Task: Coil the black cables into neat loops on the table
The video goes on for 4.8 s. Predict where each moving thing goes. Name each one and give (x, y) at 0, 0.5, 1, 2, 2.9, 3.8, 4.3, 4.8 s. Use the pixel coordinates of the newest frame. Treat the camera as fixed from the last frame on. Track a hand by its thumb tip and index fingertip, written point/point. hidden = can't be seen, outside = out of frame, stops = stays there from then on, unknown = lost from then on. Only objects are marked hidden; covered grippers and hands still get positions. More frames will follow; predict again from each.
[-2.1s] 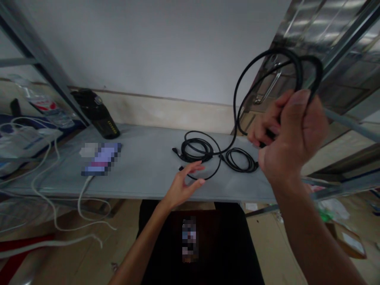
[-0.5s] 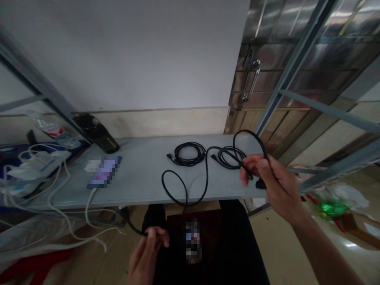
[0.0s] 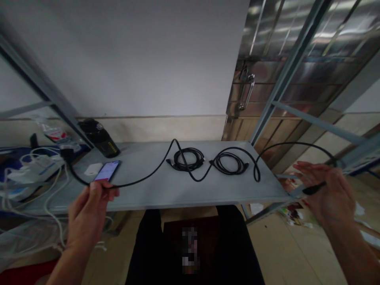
black cable: (193, 173) (201, 178) (190, 183) (194, 184) (204, 178) (231, 163) stops
left hand: (104, 179)/(110, 188) (167, 188)/(171, 199) (189, 196)/(188, 210) (180, 193)/(177, 191) (194, 174)/(195, 177) (225, 162)/(221, 156) (197, 152)/(194, 145) (164, 161)/(165, 156)

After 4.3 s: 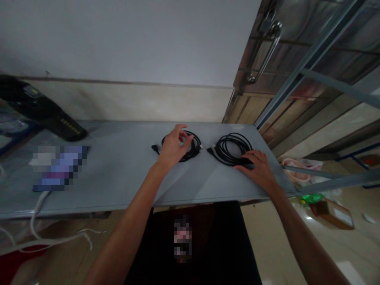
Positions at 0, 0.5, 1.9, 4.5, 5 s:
black cable: (185, 146) (185, 146) hidden (187, 91) (194, 86)
left hand: (191, 138)/(188, 129) (147, 148)/(148, 142) (148, 148)/(148, 143) (99, 127)/(115, 124) (105, 127)/(121, 125)

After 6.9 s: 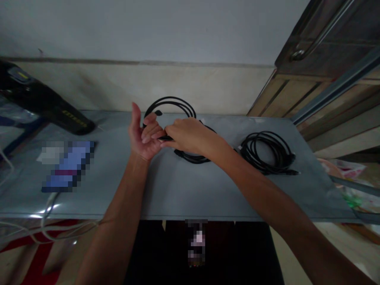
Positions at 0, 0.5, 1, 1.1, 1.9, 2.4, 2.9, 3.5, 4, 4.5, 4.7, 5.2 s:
black cable: (171, 115) (173, 123) (178, 114) (177, 114) (271, 147) (267, 150) stops
black cable: (195, 156) (195, 156) (195, 156) (195, 156) (193, 148) (194, 147) (192, 141) (204, 139) (212, 125) (211, 125) stops
left hand: (132, 106)/(147, 114) (162, 118)/(161, 118) (156, 111)/(156, 110) (152, 109)/(157, 109) (189, 135)/(187, 131) (184, 137)/(189, 131) (178, 130)/(182, 126) (185, 121)/(184, 123) (193, 125)/(194, 131) (195, 125)/(190, 133) (190, 122)/(190, 130) (181, 112)/(189, 119)
right hand: (162, 145)/(169, 137) (154, 135)/(164, 139) (163, 141)/(164, 143) (158, 140)/(162, 138) (259, 159)/(266, 160) (246, 156)/(259, 143) (178, 157)/(186, 150) (188, 153)/(191, 148) (193, 134)/(194, 135) (192, 136)/(192, 138) (194, 134)/(192, 135) (199, 129)/(196, 134)

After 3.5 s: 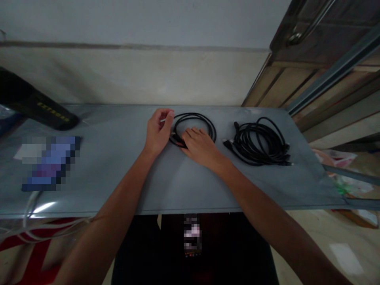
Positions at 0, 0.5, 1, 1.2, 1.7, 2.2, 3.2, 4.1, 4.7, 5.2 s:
black cable: (194, 129) (201, 113) (200, 113) (200, 113) (196, 112) (196, 115) (187, 111) (189, 111) (186, 108) (230, 123)
left hand: (174, 111)/(174, 113) (182, 114)/(185, 122) (184, 115)/(180, 124) (179, 112)/(180, 121) (168, 101)/(178, 109) (171, 106)/(174, 118) (151, 101)/(159, 109) (145, 100)/(157, 107) (116, 100)/(139, 104) (116, 107)/(135, 107)
right hand: (180, 146)/(183, 140) (183, 126)/(185, 127) (182, 127)/(183, 129) (184, 125)/(183, 127) (189, 120)/(187, 125) (200, 111)/(200, 115) (211, 109)/(209, 106) unknown

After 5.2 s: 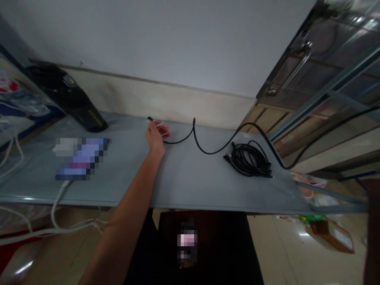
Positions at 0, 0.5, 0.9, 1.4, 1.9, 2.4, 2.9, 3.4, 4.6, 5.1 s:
black cable: (232, 141) (222, 130) (179, 135) (189, 129) (189, 133) (194, 139) (192, 140) (184, 128) (193, 132) (192, 129)
left hand: (148, 121)/(161, 122) (153, 119)/(167, 123) (164, 120)/(175, 125) (171, 119)/(182, 124) (174, 118)/(185, 121) (185, 129)/(191, 129) (181, 128)/(185, 128) (165, 121)/(172, 119) (178, 117)/(182, 125) (173, 115)/(180, 120)

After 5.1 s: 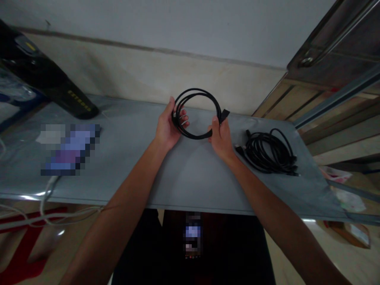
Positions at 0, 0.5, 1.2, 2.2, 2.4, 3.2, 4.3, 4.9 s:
black cable: (197, 114) (195, 118) (195, 116) (195, 112) (195, 112) (197, 112) (276, 152) (269, 151)
left hand: (172, 95)/(181, 102) (176, 104)/(175, 104) (173, 96)/(176, 103) (180, 103)/(175, 109) (182, 104)/(176, 107) (181, 104)/(177, 106) (167, 100)/(175, 104) (171, 99)/(177, 104)
right hand: (210, 118)/(204, 120) (203, 118)/(205, 125) (199, 120)/(196, 134) (202, 118)/(204, 127) (202, 117)/(203, 125) (206, 116)/(204, 125) (309, 156)/(301, 167) (262, 172)/(277, 157)

